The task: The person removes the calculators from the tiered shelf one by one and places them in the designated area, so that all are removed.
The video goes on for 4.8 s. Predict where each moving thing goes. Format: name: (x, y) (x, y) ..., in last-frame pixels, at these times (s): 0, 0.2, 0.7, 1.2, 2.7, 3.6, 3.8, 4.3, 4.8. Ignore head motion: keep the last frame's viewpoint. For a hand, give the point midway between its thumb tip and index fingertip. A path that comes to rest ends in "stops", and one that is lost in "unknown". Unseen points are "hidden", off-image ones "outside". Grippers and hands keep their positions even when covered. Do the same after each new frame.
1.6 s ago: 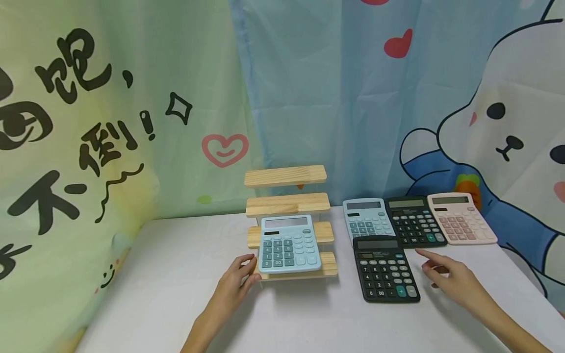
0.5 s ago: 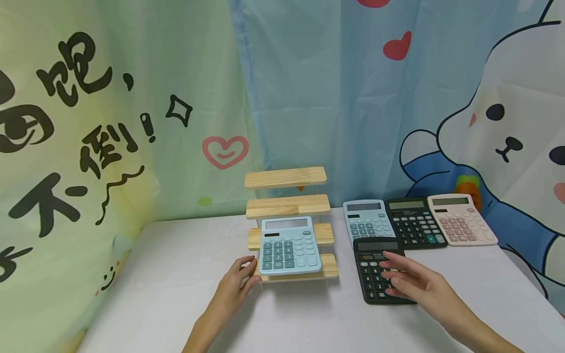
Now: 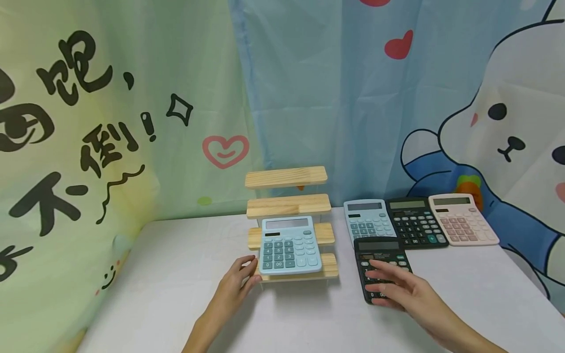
light blue calculator: (290, 245) (290, 245) (290, 245) (290, 245) (290, 245) (292, 246) (294, 248) (305, 251) (328, 247)
right hand: (374, 266) (370, 268) (355, 262) (331, 247) (319, 246) (322, 247) (325, 248) (336, 252) (360, 251)

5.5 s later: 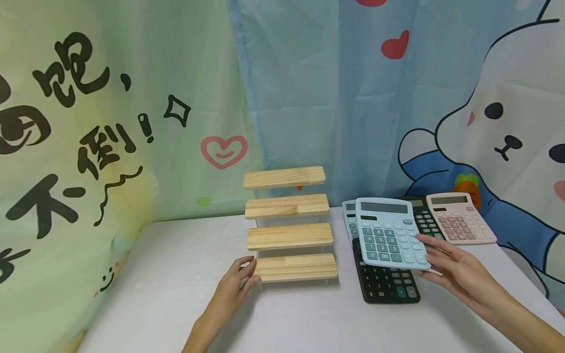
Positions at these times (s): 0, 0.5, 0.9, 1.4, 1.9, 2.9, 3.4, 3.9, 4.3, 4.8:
light blue calculator: (390, 233) (403, 234) (413, 237) (427, 242) (440, 248) hidden hidden (438, 265) stops
right hand: (421, 239) (432, 240) (443, 243) (459, 246) (471, 246) unknown

